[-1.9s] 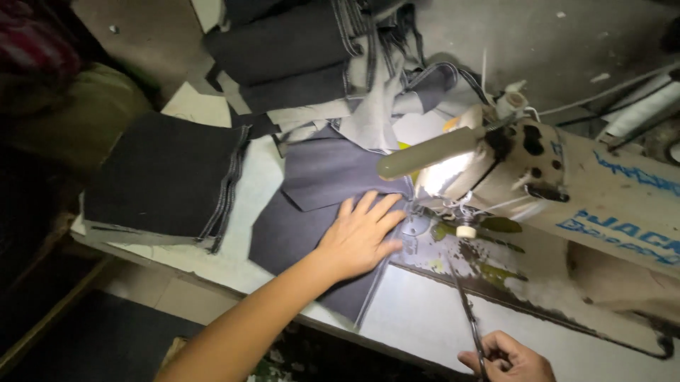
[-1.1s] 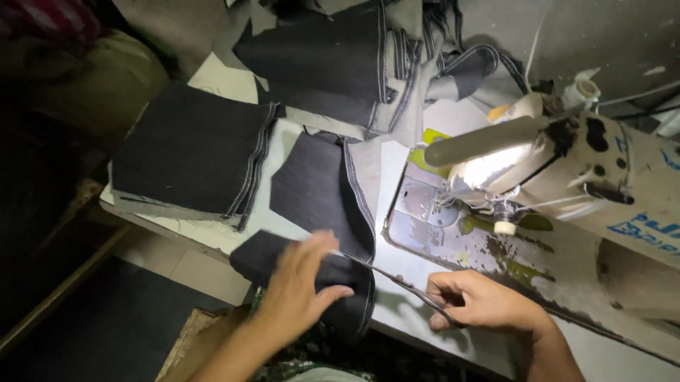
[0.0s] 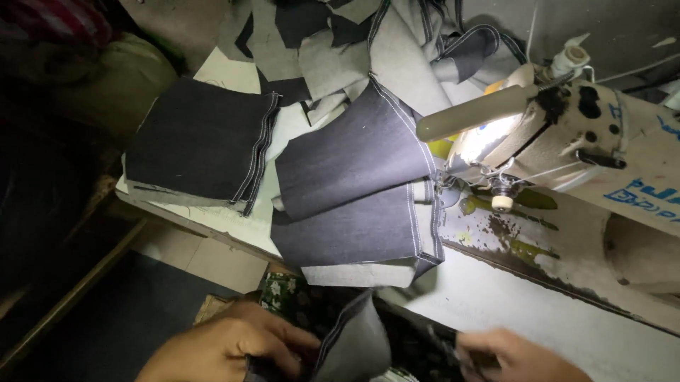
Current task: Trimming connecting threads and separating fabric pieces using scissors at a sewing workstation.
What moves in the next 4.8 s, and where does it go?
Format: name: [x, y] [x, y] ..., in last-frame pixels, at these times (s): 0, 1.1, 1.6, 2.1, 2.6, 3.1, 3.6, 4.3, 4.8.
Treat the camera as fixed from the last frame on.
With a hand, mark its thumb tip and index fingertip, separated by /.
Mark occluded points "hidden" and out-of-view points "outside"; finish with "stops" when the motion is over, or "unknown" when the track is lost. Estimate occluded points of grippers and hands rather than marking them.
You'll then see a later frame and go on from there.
metal scissors: hidden [360, 304] [390, 295] [448, 299] [435, 321] [362, 325] [373, 316] [415, 335] [377, 331]
dark denim pocket piece: [340, 345] [240, 336] [136, 296] [188, 152] stops
dark denim pocket piece: [356, 233] [356, 233] [356, 233] [356, 233] [287, 265] [294, 288] [330, 315] [290, 339] [280, 335]
left hand: [289, 378]/[300, 377] [195, 373]/[211, 369] [86, 248]/[91, 229] [330, 273]/[340, 258] [336, 237]/[350, 221] [262, 339]/[289, 337] [307, 331]/[303, 278] [267, 319]/[283, 315] [259, 311]/[274, 311]

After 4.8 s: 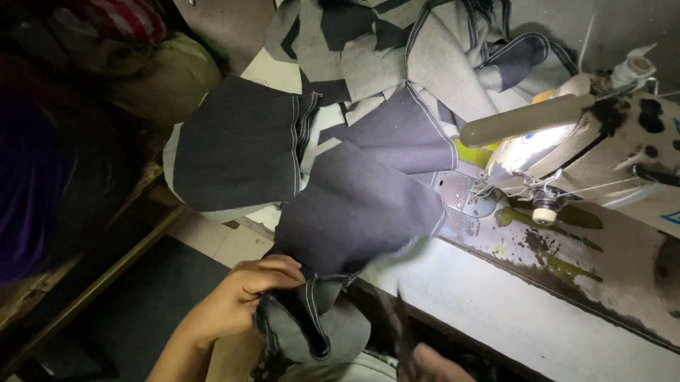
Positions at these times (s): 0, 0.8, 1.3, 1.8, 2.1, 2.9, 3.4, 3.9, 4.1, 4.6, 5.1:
metal scissors: [402, 334] [401, 305] [463, 300] [505, 267] [500, 270] [496, 309] [513, 311] [428, 305] [419, 300] [458, 329] [463, 317]
dark denim pocket piece: [313, 324] [287, 306] [282, 266] [142, 12] [239, 143] stops
dark denim pocket piece: [356, 212] [356, 212] [356, 212] [356, 212] [356, 212] [355, 225] [371, 241] [382, 269] [383, 269] [369, 278] [343, 300]
left hand: [296, 298]/[308, 300] [261, 277]/[270, 244] [241, 246]/[251, 229] [63, 6]/outside [296, 195]/[287, 185] [398, 293]/[413, 253] [351, 287]/[375, 287] [378, 291]/[378, 250] [391, 297]/[407, 220] [353, 285]/[405, 289] [316, 359]/[370, 362]
right hand: [409, 344]/[403, 355] [392, 354]/[404, 353] [458, 346]/[458, 342] [493, 299]/[494, 300] [491, 299]/[494, 300] [511, 322]/[534, 331] [520, 332]/[535, 336] [452, 350]/[462, 336] [442, 345]/[449, 335] outside [471, 342]/[486, 344]

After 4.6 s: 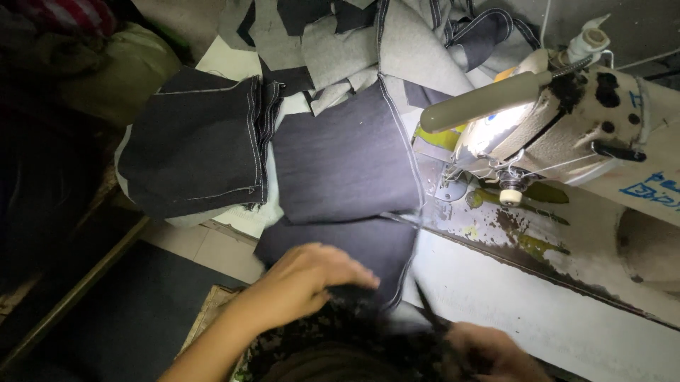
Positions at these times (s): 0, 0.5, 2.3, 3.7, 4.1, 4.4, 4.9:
metal scissors: [436, 318] [440, 306] [473, 285] [393, 288] [367, 259] [422, 253] [444, 268]
dark denim pocket piece: [335, 281] [304, 309] [172, 154] stops
denim pocket piece with grey back: hidden hidden [406, 188] [346, 300] [327, 320] [343, 305] [249, 291]
left hand: [327, 284]/[379, 284] [286, 370]/[344, 367] [388, 177]/[405, 167] [263, 329]/[304, 325] outside [260, 308]/[278, 311] [72, 236]/[68, 213]
right hand: [447, 374]/[461, 371] [448, 331]/[464, 330] [467, 317]/[459, 312] [415, 319]/[410, 325] [370, 266]/[367, 279] [441, 287]/[421, 301] [445, 316]/[449, 311]

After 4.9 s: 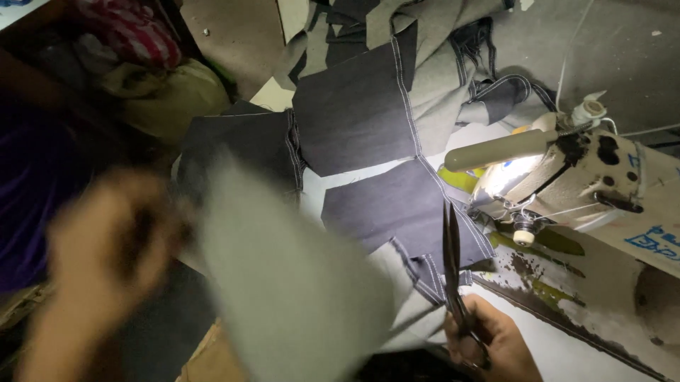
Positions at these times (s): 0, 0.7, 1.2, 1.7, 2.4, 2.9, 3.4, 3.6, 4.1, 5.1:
metal scissors: [454, 292] [495, 339] [396, 348] [392, 328] [429, 345] [408, 308] [457, 323] [475, 328] [502, 341] [481, 330]
denim pocket piece with grey back: [292, 276] [266, 165] [266, 165] [266, 165] [266, 165] [266, 165] [266, 165] hidden hidden hidden
dark denim pocket piece: [409, 302] [412, 320] [354, 292] [376, 326] [302, 291] [292, 307] [230, 127] [244, 159] stops
dark denim pocket piece: hidden hidden hidden hidden hidden hidden hidden hidden [380, 256] [334, 249]
left hand: [163, 217]/[167, 199] [408, 345]/[403, 298] [323, 277]/[331, 263] [359, 333]/[393, 263] [284, 275]/[290, 263] [263, 303]/[256, 308] [206, 170]/[227, 142] [360, 270]/[366, 263] [389, 224]/[398, 231] [350, 333]/[357, 324]
right hand: [453, 336]/[457, 335] outside/[501, 381] [406, 381]/[407, 381] [400, 343]/[398, 347] [426, 380]/[419, 376] [414, 332]/[410, 343] unknown

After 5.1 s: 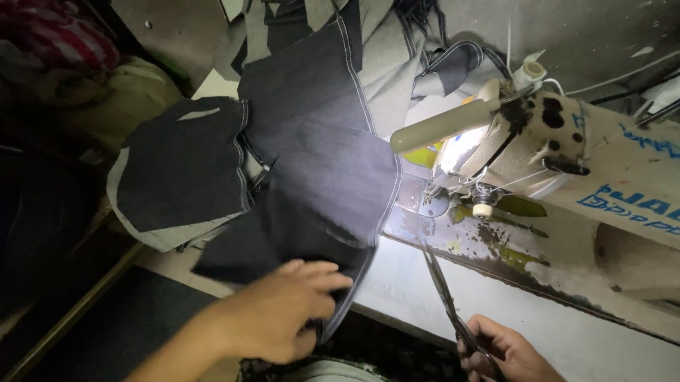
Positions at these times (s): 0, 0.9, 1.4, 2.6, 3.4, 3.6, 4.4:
metal scissors: [450, 308] [403, 279] [453, 292] [472, 309] [479, 302] [465, 296] [460, 264]
dark denim pocket piece: [292, 249] [330, 274] [303, 295] [220, 364] [169, 182] stops
dark denim pocket piece: [329, 210] [329, 210] [329, 210] [329, 210] [296, 264] [298, 264] [316, 269]
dark denim pocket piece: [297, 80] [297, 80] [297, 80] [297, 80] [331, 146] [332, 168] [331, 162]
left hand: [309, 340]/[318, 327] [345, 296]/[341, 226] [324, 347]/[334, 339] [164, 318]/[190, 309] [386, 313]/[393, 267] [369, 315]/[377, 295] [374, 275]/[382, 209]
right hand: [462, 352]/[464, 351] [431, 311]/[437, 296] [481, 341]/[483, 327] [505, 347]/[494, 330] [493, 329]/[506, 322] [488, 329]/[497, 314] [481, 291]/[496, 271]

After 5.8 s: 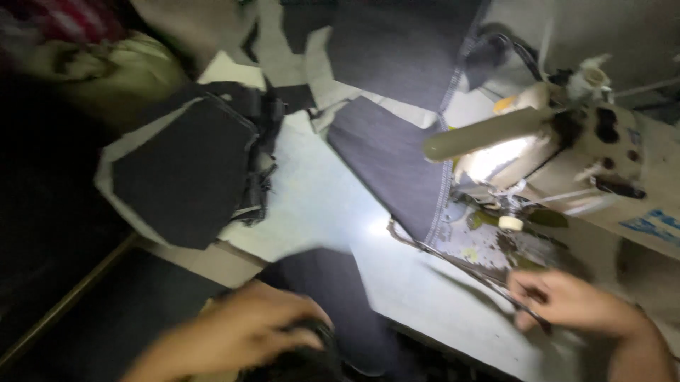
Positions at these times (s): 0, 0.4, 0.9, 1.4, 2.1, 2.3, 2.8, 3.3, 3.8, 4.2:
metal scissors: [494, 289] [495, 316] [508, 300] [453, 297] [451, 294] [461, 313] [479, 280] [465, 264] [495, 302] [507, 298]
dark denim pocket piece: [329, 302] [202, 179] [195, 179] [195, 179] [195, 179] [195, 179] [195, 179] [195, 179] hidden hidden
dark denim pocket piece: [393, 164] [393, 164] [367, 180] [315, 272] [334, 294] [363, 307] hidden hidden hidden hidden
dark denim pocket piece: [398, 53] [398, 53] [398, 53] [398, 53] [359, 184] [369, 195] [328, 265] [321, 276] [196, 160] [180, 170]
dark denim pocket piece: hidden hidden hidden [424, 125] [424, 125] [424, 125] [424, 125] [424, 125] [424, 125] [444, 121]
left hand: [318, 344]/[327, 332] [196, 94]/[201, 62] [441, 192]/[433, 156] [392, 353]/[405, 299] [391, 294]/[406, 226] [375, 278]/[405, 276] [346, 335]/[369, 343] [340, 348]/[360, 352] [179, 82]/[161, 46] [462, 158]/[424, 80]
right hand: [518, 323]/[527, 307] [521, 344]/[539, 330] [527, 325]/[533, 322] [488, 338]/[507, 317] [477, 326]/[484, 307] [497, 339]/[506, 328] [496, 310]/[513, 299] [477, 290]/[495, 275] [519, 320]/[527, 321] [511, 321]/[527, 317]

